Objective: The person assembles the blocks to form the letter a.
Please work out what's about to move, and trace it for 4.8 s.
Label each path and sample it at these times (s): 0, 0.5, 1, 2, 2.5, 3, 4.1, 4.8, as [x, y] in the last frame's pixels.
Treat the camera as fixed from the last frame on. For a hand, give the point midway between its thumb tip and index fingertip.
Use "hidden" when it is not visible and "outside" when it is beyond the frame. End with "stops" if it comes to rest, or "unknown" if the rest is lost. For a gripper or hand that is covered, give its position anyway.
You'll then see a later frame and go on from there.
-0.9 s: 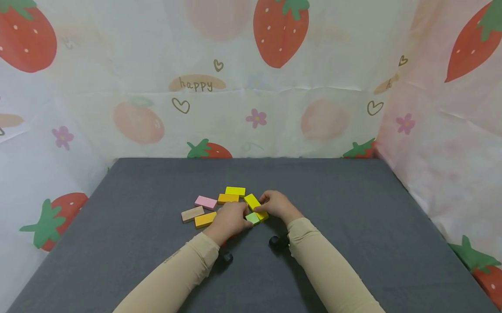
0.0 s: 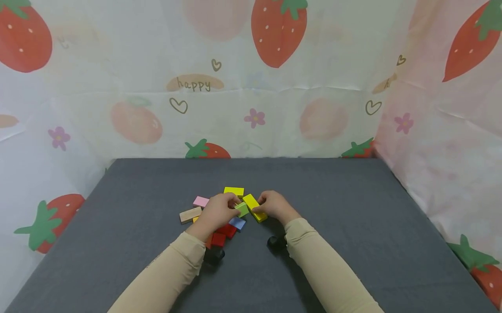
small green block: [242, 210] [236, 208] [238, 206] [274, 221] [292, 229] [294, 230] [296, 234] [296, 235]
long yellow block: [255, 207] [254, 207] [258, 208] [289, 202] [296, 204] [296, 206] [292, 214] [293, 214]
left hand: [239, 205] [234, 203] [235, 201] [269, 214] [283, 222] [286, 224] [285, 229] [286, 229]
right hand: [252, 205] [252, 204] [257, 207] [285, 198] [292, 200] [291, 202] [289, 212] [290, 214]

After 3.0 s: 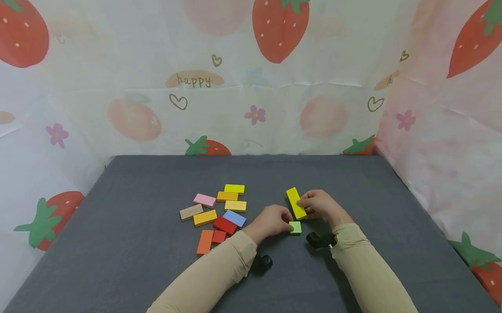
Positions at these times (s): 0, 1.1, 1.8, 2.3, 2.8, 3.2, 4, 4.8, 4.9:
left hand: [287, 222] [286, 227] [286, 227] [286, 227] [285, 225] [270, 212] [232, 199] stops
right hand: [292, 199] [290, 210] stops

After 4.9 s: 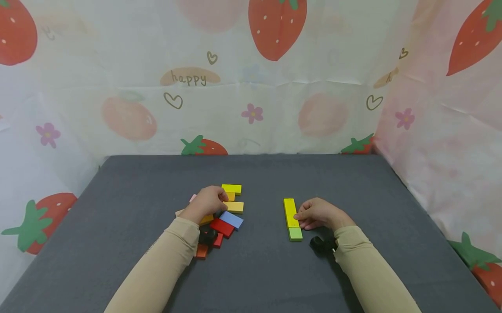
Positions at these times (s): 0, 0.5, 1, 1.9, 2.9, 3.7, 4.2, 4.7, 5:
pale yellow block: [234, 207] [234, 208] [234, 207] [241, 204] [270, 201] stops
left hand: [226, 202] [227, 203] [227, 203] [236, 198] [262, 196] [264, 195] [264, 195] [262, 193] [253, 188]

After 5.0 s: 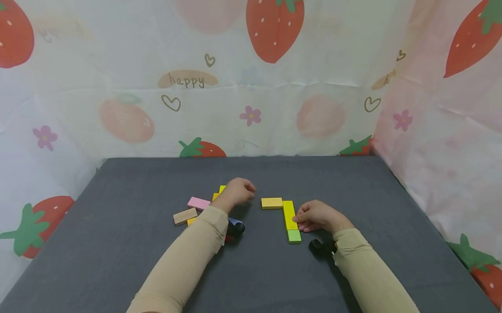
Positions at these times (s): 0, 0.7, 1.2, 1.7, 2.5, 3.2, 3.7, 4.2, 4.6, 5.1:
orange-yellow block: [216, 197] [216, 197] [216, 197] [223, 198] [224, 199] [230, 200] [242, 198] [249, 203] stops
left hand: [251, 190] [224, 185] [217, 190] [217, 194] [218, 197] [223, 197] [234, 195] [240, 199] stops

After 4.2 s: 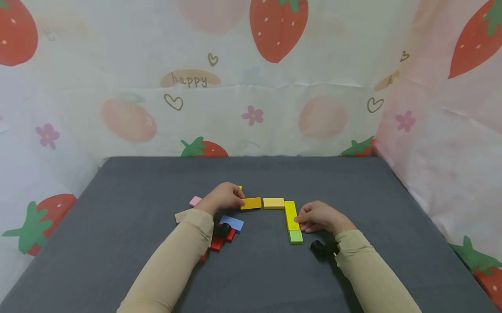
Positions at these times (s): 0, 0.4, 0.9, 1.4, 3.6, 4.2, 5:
left hand: [242, 199] [243, 199] [244, 199] [242, 199] [225, 185] [226, 188] [230, 189]

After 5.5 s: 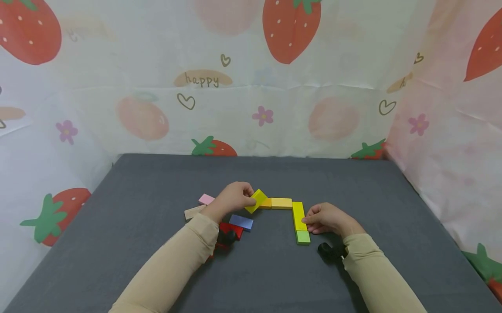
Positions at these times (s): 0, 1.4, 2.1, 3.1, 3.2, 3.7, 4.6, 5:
short bright yellow block: [256, 201] [303, 258] [305, 256] stops
left hand: [250, 198] [293, 250] [294, 249] [295, 248] [292, 246] [272, 227] [240, 207] [239, 215]

